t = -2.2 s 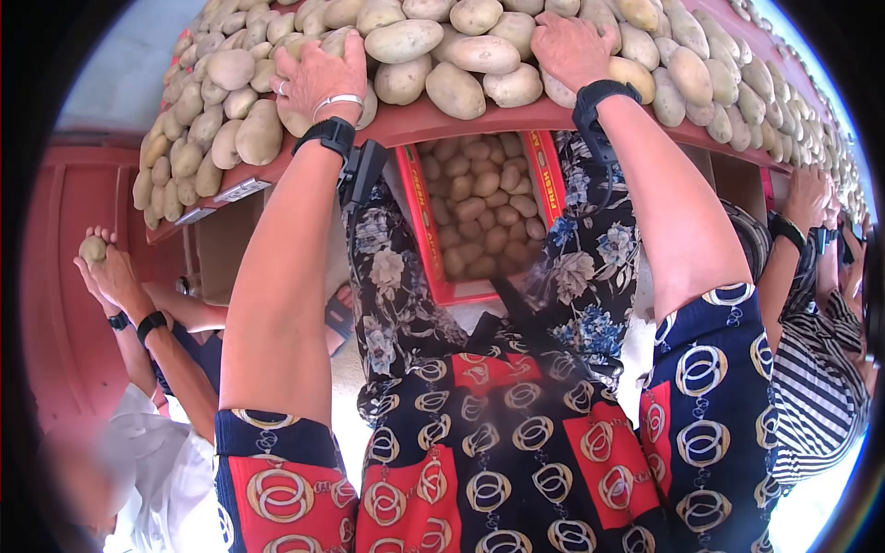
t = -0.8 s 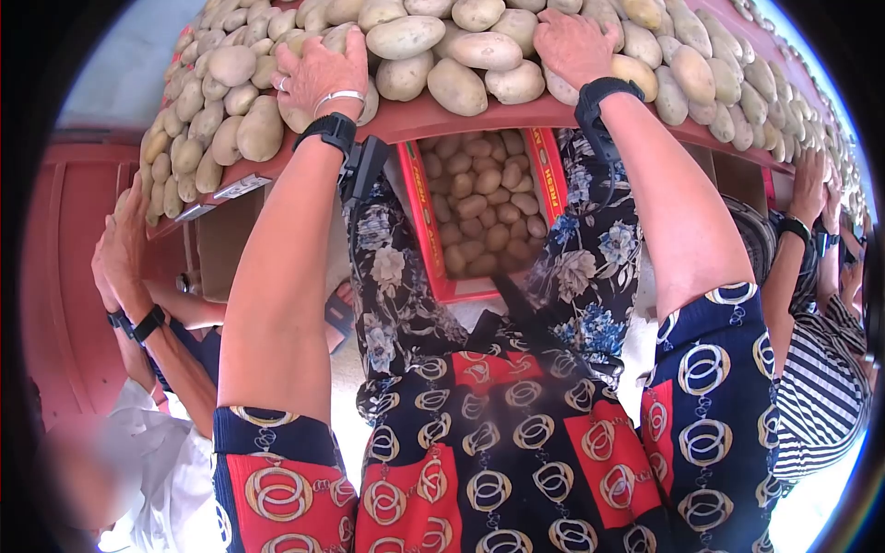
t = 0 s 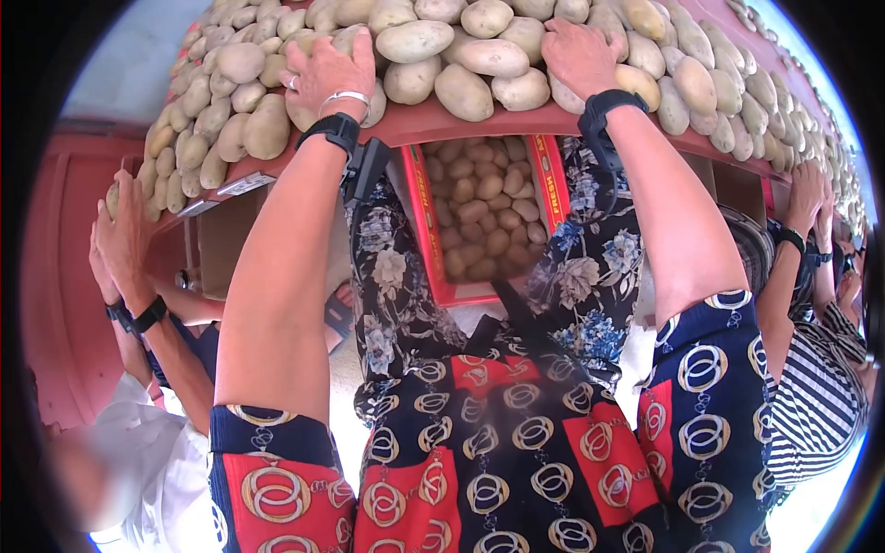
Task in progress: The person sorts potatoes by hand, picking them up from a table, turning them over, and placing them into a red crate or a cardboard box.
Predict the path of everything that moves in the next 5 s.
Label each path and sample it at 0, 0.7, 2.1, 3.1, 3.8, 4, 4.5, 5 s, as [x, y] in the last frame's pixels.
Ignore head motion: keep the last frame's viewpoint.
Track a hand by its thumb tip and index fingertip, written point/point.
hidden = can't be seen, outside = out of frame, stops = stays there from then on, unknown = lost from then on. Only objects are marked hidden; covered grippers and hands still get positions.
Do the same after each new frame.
round pale potato: hidden hidden hidden [439, 177] [500, 5] hidden outside [563, 25]
oblong pale potato: hidden hidden hidden [443, 197] [524, 68] outside outside [614, 8]
right hand: [554, 36]/[548, 28] [431, 196]/[439, 199] [479, 198]/[492, 175] [447, 167]/[434, 175] outside/[464, 3] unknown

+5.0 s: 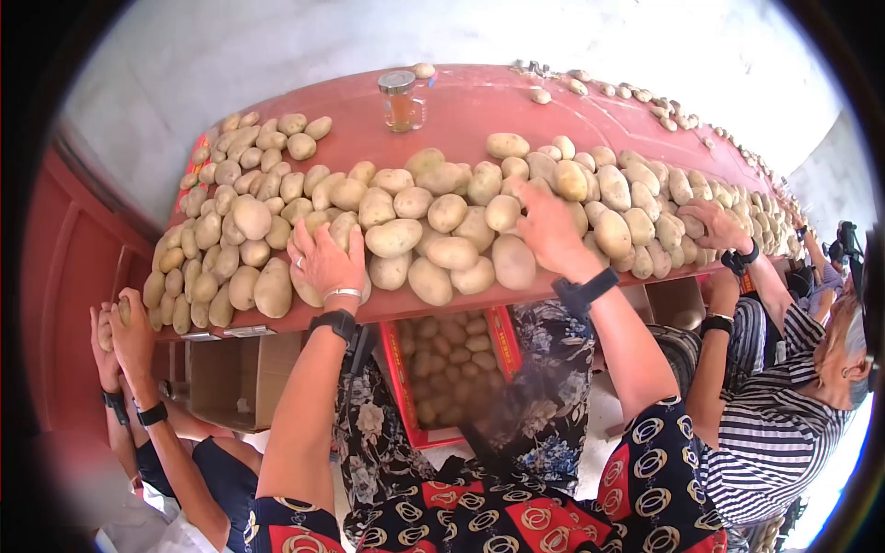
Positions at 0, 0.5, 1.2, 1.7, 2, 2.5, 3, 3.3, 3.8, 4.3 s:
oblong pale potato: [542, 189] [544, 163] [524, 166] stops
right hand: [534, 214]/[518, 184] [539, 136]/[545, 137] [528, 201]/[529, 178] [520, 210]/[520, 179] [528, 204]/[522, 176] [540, 202]/[534, 182] [437, 381]/[441, 379] [417, 401]/[417, 398] [409, 411]/[410, 408] [415, 399]/[417, 393]

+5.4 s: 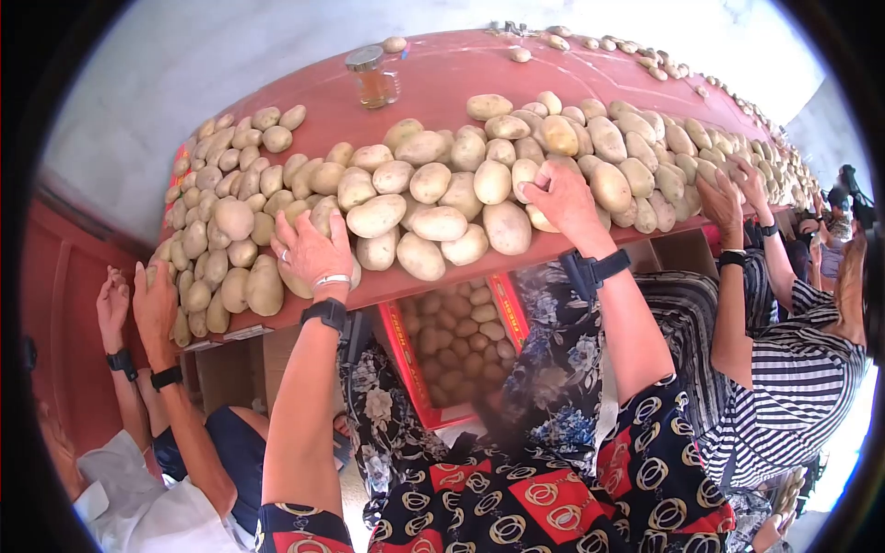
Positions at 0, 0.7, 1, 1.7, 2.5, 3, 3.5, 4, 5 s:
small pale potato: [526, 178] [526, 174] [526, 174] [526, 174] [526, 174] [523, 180] [521, 178] [568, 170] hidden
right hand: [526, 188]/[543, 185] [528, 158]/[530, 139] [531, 160]/[528, 138] [529, 159]/[532, 141] [528, 158]/[528, 142] [511, 184]/[519, 145] [513, 193]/[515, 149] [579, 140]/[556, 130] [482, 184]/[487, 151]

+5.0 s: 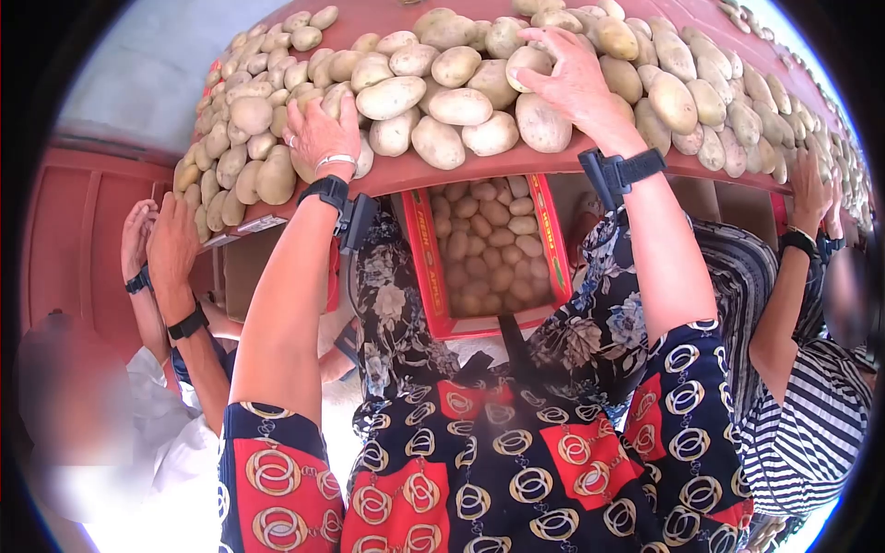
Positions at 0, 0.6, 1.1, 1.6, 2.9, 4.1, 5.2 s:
round pale potato: [527, 68] [522, 63] [508, 145] hidden hidden hidden hidden
pinkish oval potato: [459, 106] [459, 106] [459, 106] [458, 106] [465, 218] hidden hidden
right hand: [518, 69]/[526, 34] [509, 70]/[505, 40] [488, 143]/[466, 136] [468, 99]/[469, 77] [450, 230]/[437, 214] [447, 80]/[448, 43] [464, 139]/[446, 113]

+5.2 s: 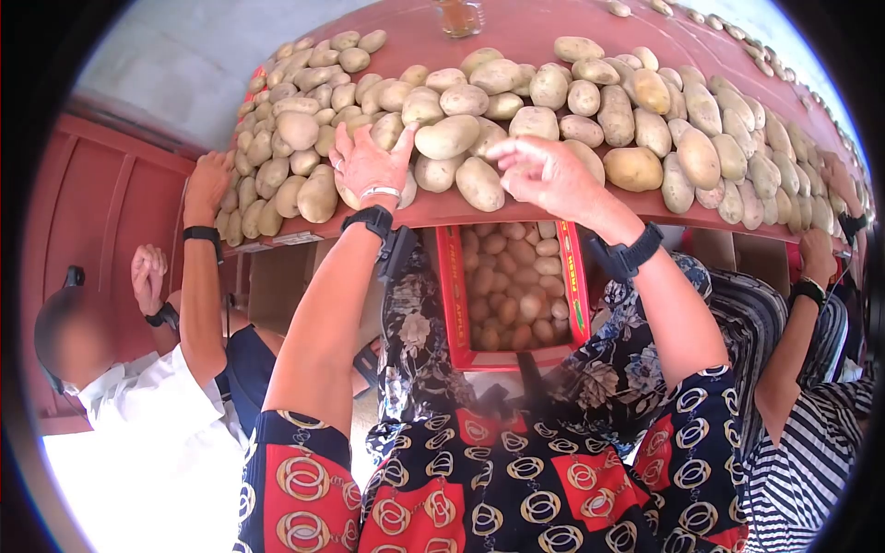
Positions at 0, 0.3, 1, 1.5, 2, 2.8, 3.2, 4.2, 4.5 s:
long beige potato: [447, 137] [452, 138] [509, 102] [515, 245] hidden hidden hidden hidden hidden
pinkish speckled potato: [463, 101] [463, 101] [463, 101] [463, 101] [463, 101] [463, 101] [457, 101] [497, 281] hidden
right hand: [506, 184]/[491, 158] [479, 155]/[463, 112] [497, 101]/[496, 88] [513, 258]/[499, 236] [500, 222]/[487, 207] [532, 109]/[523, 83] [456, 111]/[440, 86] [480, 277]/[493, 260] [505, 247]/[506, 229]

